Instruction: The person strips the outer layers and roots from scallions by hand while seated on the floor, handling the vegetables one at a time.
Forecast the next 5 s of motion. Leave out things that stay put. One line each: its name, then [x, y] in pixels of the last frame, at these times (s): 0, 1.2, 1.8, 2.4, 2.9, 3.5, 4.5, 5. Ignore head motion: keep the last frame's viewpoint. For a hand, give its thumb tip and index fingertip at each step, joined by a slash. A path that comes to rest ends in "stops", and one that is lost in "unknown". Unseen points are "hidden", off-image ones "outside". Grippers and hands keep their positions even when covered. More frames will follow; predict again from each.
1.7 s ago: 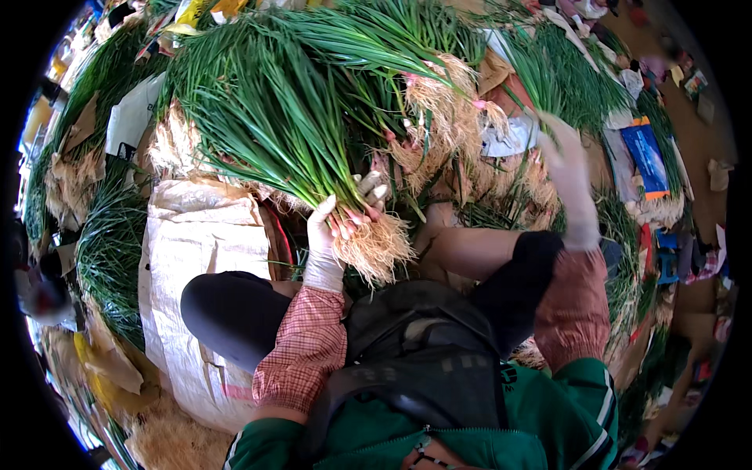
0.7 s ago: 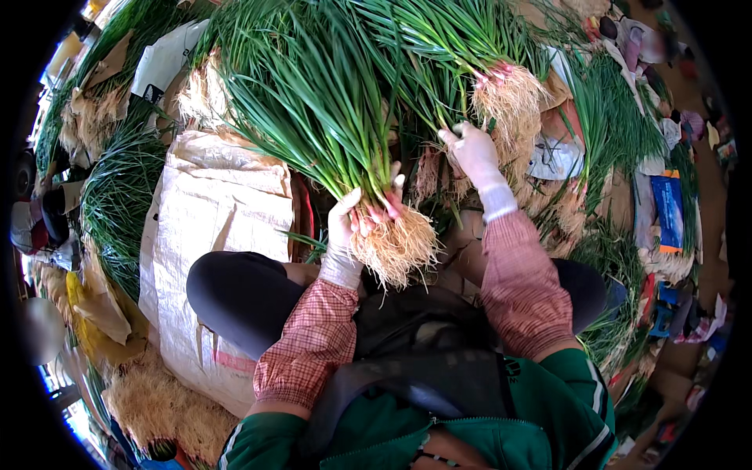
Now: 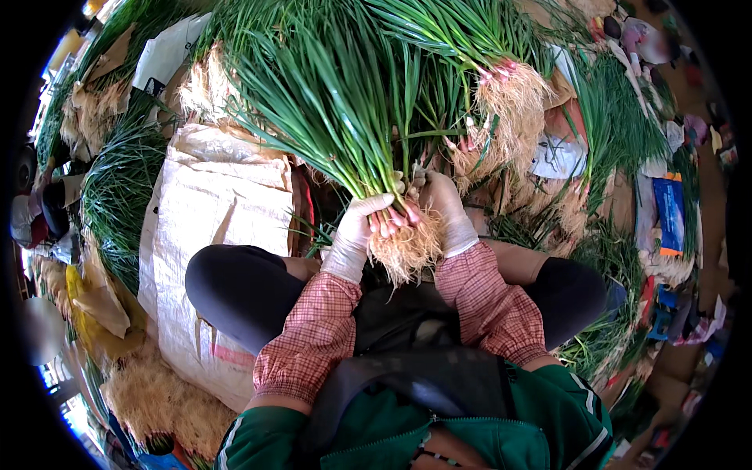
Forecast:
large bunch of scallions: [350, 135] [332, 137] [337, 136] [335, 140] [334, 142] [323, 140] [310, 151] [332, 137]
left hand: [386, 191]/[402, 188] [345, 189]/[387, 192] [357, 186]/[389, 192] [361, 189]/[390, 192] [349, 196]/[378, 185] [340, 194]/[361, 200] [325, 216]/[363, 184] [376, 189]/[396, 194]
right hand: [423, 169]/[410, 165] [430, 191]/[434, 189] [398, 165]/[399, 164] [440, 145]/[452, 138] [402, 201]/[402, 204] [426, 131]/[431, 130] [368, 181]/[364, 188] [404, 176]/[400, 175]

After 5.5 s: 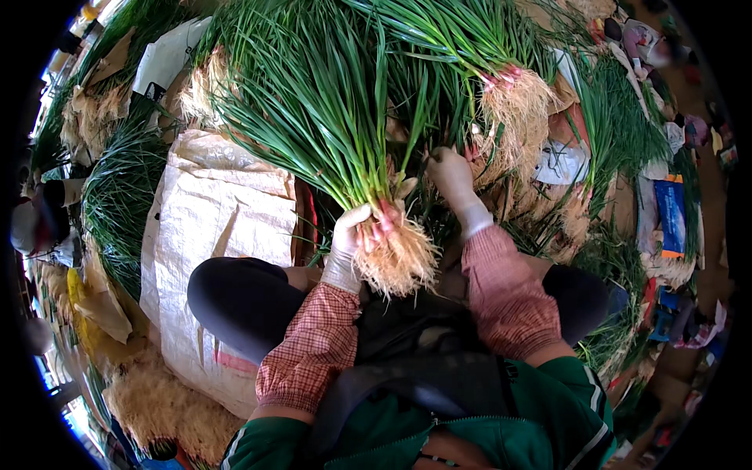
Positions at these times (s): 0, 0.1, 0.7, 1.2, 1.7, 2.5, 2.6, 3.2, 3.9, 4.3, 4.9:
left hand: [359, 208]/[382, 197] [345, 215]/[380, 176] [390, 200]/[409, 202] [367, 206]/[398, 205] [382, 199]/[403, 206] [355, 204]/[382, 208] [353, 205]/[379, 209] [363, 205]/[389, 210] [351, 200]/[383, 202] [336, 203]/[358, 204] [357, 203]/[386, 207]
right hand: [429, 154]/[434, 158] [429, 152]/[429, 155] [410, 170]/[414, 164] [434, 162]/[435, 163] [401, 153]/[412, 146] [396, 237]/[391, 229] [416, 194]/[415, 185] [418, 164]/[419, 170] [429, 181]/[432, 189] [442, 184]/[445, 182] [406, 170]/[404, 174]

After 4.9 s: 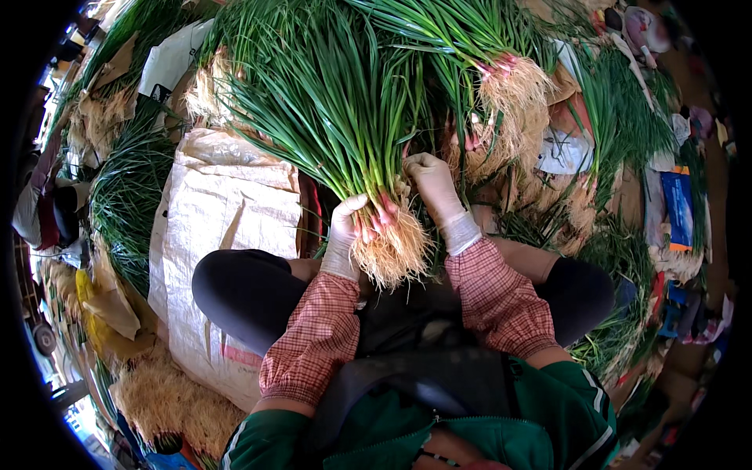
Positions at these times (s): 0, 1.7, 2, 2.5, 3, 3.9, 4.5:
large bunch of scallions: [348, 139] [344, 130] [335, 135] [338, 124] [333, 125] [342, 129] [357, 139]
left hand: [357, 192]/[386, 197] [354, 190]/[374, 180] [346, 192]/[370, 190] [357, 189]/[383, 182] [349, 191]/[376, 181] [339, 188]/[368, 179] [351, 185]/[381, 191]
right hand: [406, 160]/[405, 164] [423, 221]/[425, 222] [407, 154]/[416, 149] [409, 156]/[401, 155] [405, 164]/[401, 169] [600, 233]/[598, 221] [433, 177]/[437, 180]

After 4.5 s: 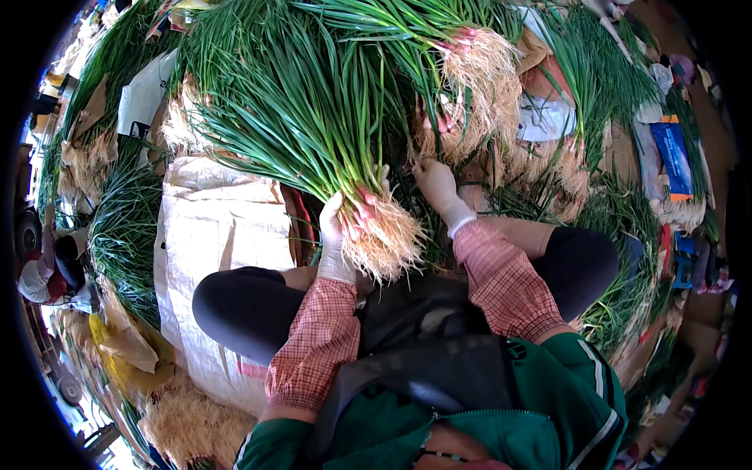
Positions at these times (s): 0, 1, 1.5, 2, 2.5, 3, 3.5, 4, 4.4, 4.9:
large bunch of scallions: [327, 143] [322, 141] [312, 147] [305, 151] [317, 148] [317, 144] [320, 145] [313, 146] [317, 150] [327, 146]
left hand: [329, 190]/[360, 189] [329, 191]/[364, 192] [319, 204]/[339, 189] [315, 202]/[344, 191] [332, 195]/[364, 192] [341, 198]/[372, 192] [344, 193]/[375, 194] [349, 198]/[380, 186] [346, 205]/[376, 184] [344, 187]/[389, 165]
right hand: [413, 166]/[418, 168] [377, 155]/[371, 164] [416, 193]/[420, 188] [385, 192]/[390, 198] [380, 144]/[380, 152] [375, 166]/[383, 158] [436, 200]/[441, 201] [363, 67]/[354, 61] [399, 24]/[394, 28] [415, 186]/[408, 141]

